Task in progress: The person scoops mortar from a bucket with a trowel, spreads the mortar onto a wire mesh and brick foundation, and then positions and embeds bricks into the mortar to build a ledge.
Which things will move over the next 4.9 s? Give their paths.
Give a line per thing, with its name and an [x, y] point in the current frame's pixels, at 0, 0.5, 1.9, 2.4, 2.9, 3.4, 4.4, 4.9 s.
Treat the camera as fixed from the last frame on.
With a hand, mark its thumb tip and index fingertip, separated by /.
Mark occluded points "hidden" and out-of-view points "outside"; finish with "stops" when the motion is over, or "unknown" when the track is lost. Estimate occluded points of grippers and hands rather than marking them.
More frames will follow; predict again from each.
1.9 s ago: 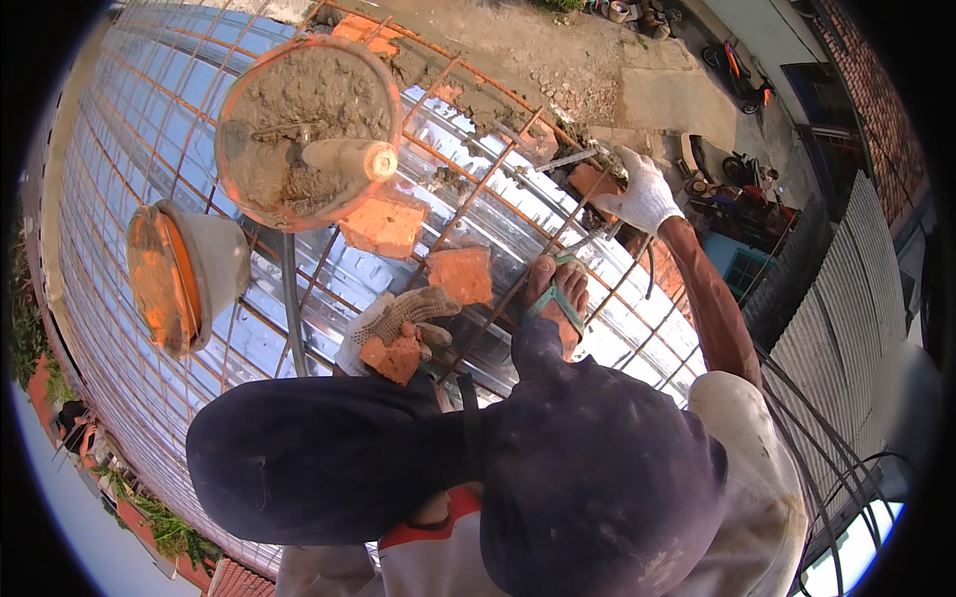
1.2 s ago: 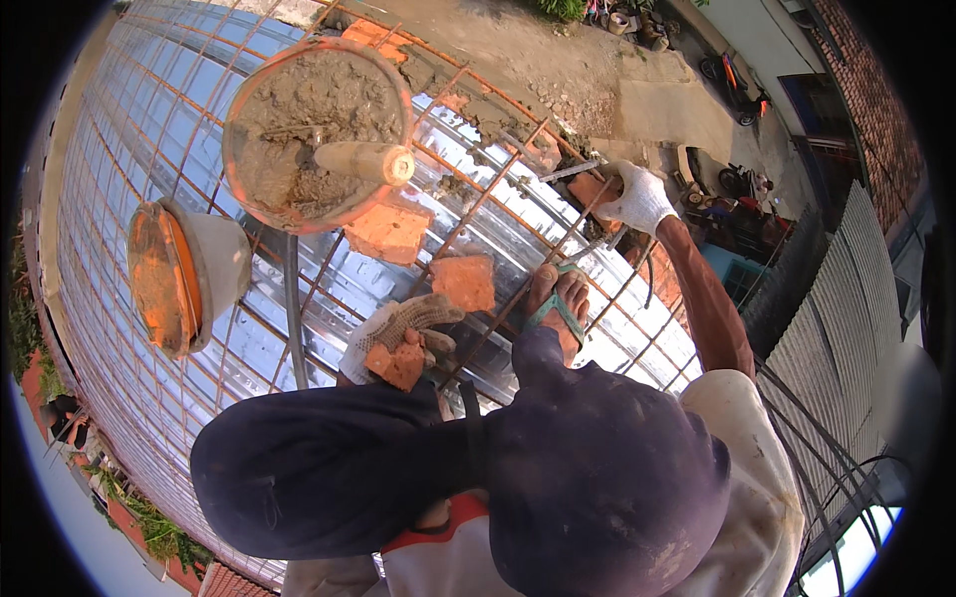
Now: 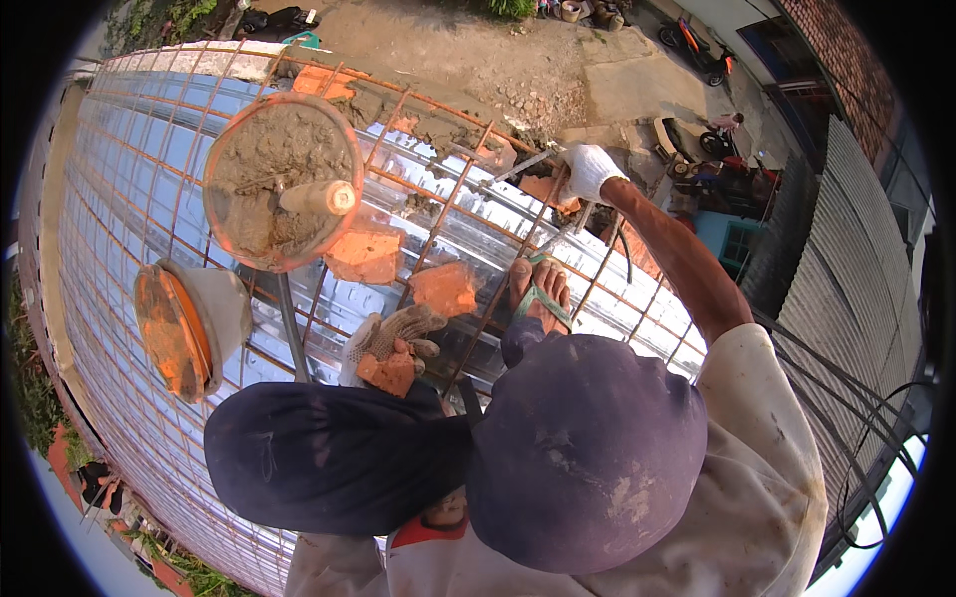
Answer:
small red brick fragment: [387, 373] [376, 346] [371, 338] [624, 167] [605, 173] [598, 184] [597, 203] [592, 211]
left hand: [370, 315]/[417, 315] [347, 284]/[396, 288] [325, 320]/[357, 318] [361, 326]/[384, 322] stops
right hand: [570, 194]/[564, 176] [568, 170]/[571, 138] [397, 342]/[381, 297] [636, 167]/[632, 138] [621, 174]/[594, 156] [618, 183]/[587, 168] [596, 187]/[583, 173] [595, 191]/[589, 177]

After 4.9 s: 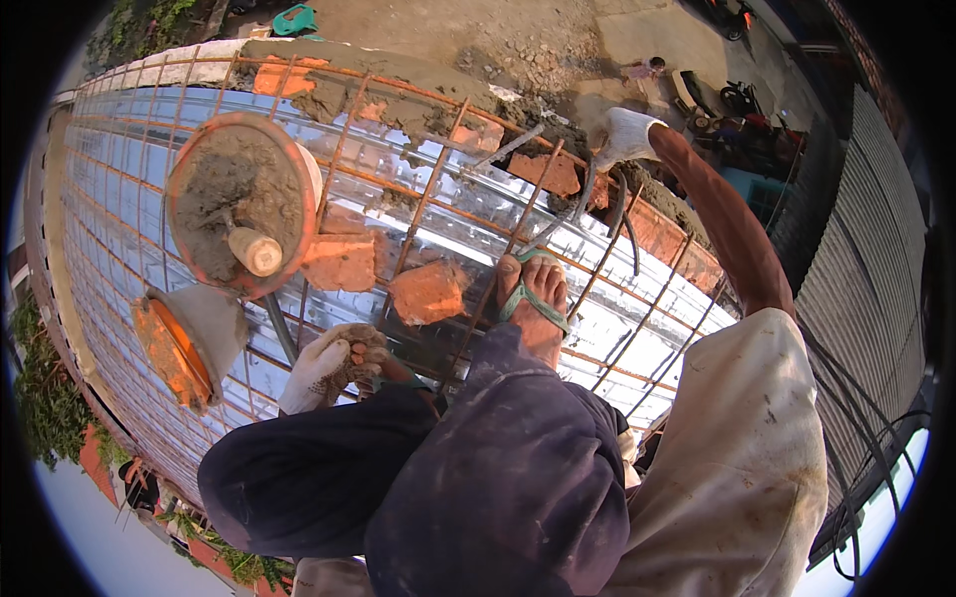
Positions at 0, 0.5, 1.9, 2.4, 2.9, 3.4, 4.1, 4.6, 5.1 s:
wooden-handled trowel: [246, 243] [246, 243] [246, 243] [246, 243] [246, 243] [246, 243] [242, 243] [139, 219] [248, 210]
left hand: [342, 339]/[369, 332] [344, 340]/[370, 328] [339, 337]/[365, 321] [341, 336]/[370, 320] [338, 344]/[368, 328] [342, 337]/[364, 314] [320, 355]/[306, 339] [301, 335]/[276, 322] [306, 332]/[279, 317]
right hand: [602, 166]/[595, 149] [604, 161]/[599, 149] [610, 171]/[607, 158] [602, 214]/[601, 138] [595, 202]/[605, 156] [606, 193]/[608, 156] [275, 243]/[244, 186] [209, 166]/[183, 138] [302, 202]/[296, 177]

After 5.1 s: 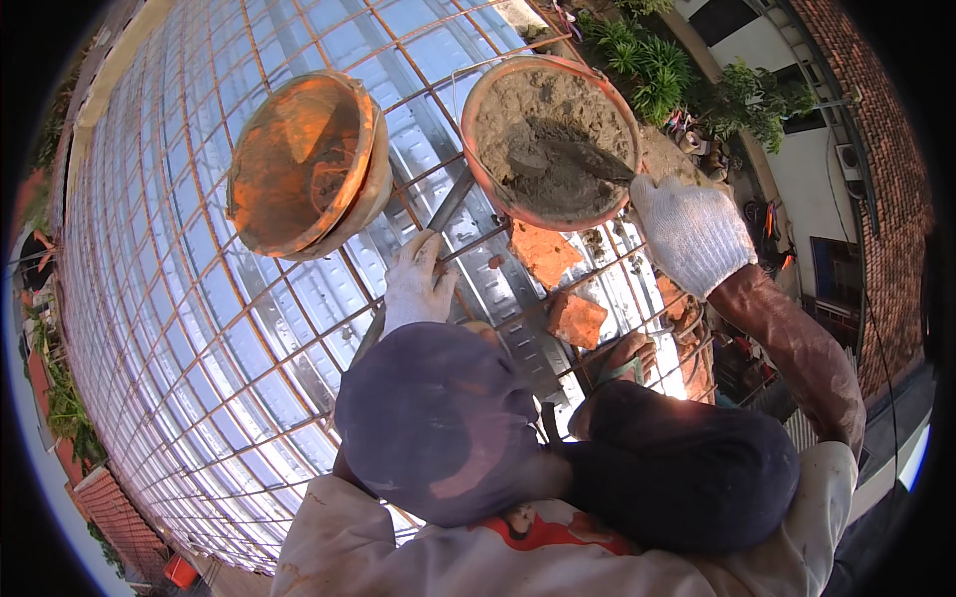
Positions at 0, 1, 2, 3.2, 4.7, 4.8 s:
wooden-handled trowel: [595, 161] [607, 160] [585, 177] [587, 176] [658, 319] [660, 323]
orange-rimmed bucket of mortar: [551, 143] [557, 140] [554, 142] [542, 140] [517, 135] [521, 137]
left hand: [439, 274]/[425, 240] [479, 157]/[486, 160] [479, 151]/[481, 153] [443, 149]/[451, 160] [418, 147]/[429, 145] [421, 146]/[432, 147]
right hand: [643, 205]/[650, 189] [655, 205]/[664, 191] [627, 214]/[636, 212] [619, 217]/[618, 214] [674, 324]/[661, 329] [675, 335]/[662, 342]

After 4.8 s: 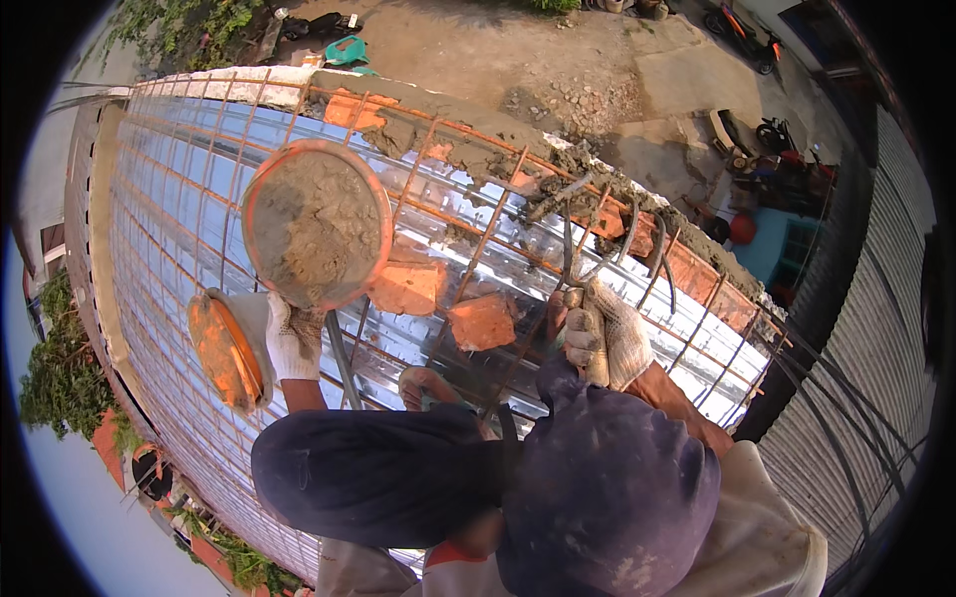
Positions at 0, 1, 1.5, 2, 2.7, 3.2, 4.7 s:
wooden-handled trowel: [572, 269] [571, 263] [408, 189] [359, 208] [362, 198] [416, 181] [630, 149]
orange-rimmed bucket of mortar: [317, 224] [321, 221] [326, 218] [336, 207] [333, 208] [331, 212] [315, 225]
left hand: [268, 294]/[283, 278] [272, 292]/[285, 271] [294, 277]/[294, 269] [298, 264]/[296, 254] [304, 263]/[301, 252] [312, 258]/[305, 248] [271, 289]/[275, 272]
right hand: [596, 272]/[577, 293] [596, 279]/[580, 301] [509, 218]/[509, 190] [443, 220]/[427, 192] [440, 206]/[437, 182] [479, 200]/[495, 177] [655, 165]/[658, 178]

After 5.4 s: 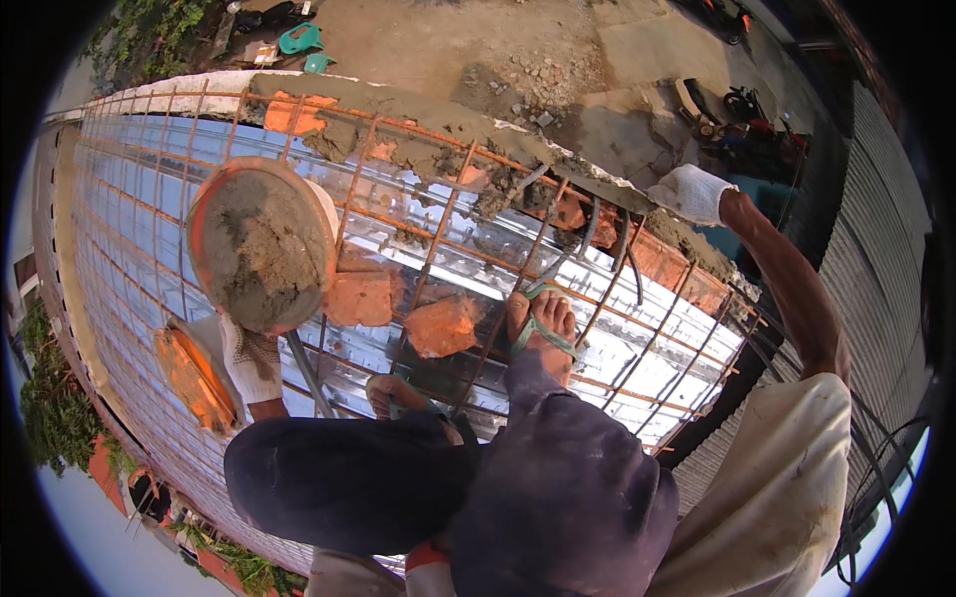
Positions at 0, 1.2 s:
wooden-handled trowel: [612, 188] [349, 250]
orange-rimmed bucket of mortar: [261, 245] [290, 221]
left hand: [220, 321]/[229, 296] [204, 256]/[219, 241]
right hand: [658, 196]/[662, 195] [415, 243]/[418, 219]

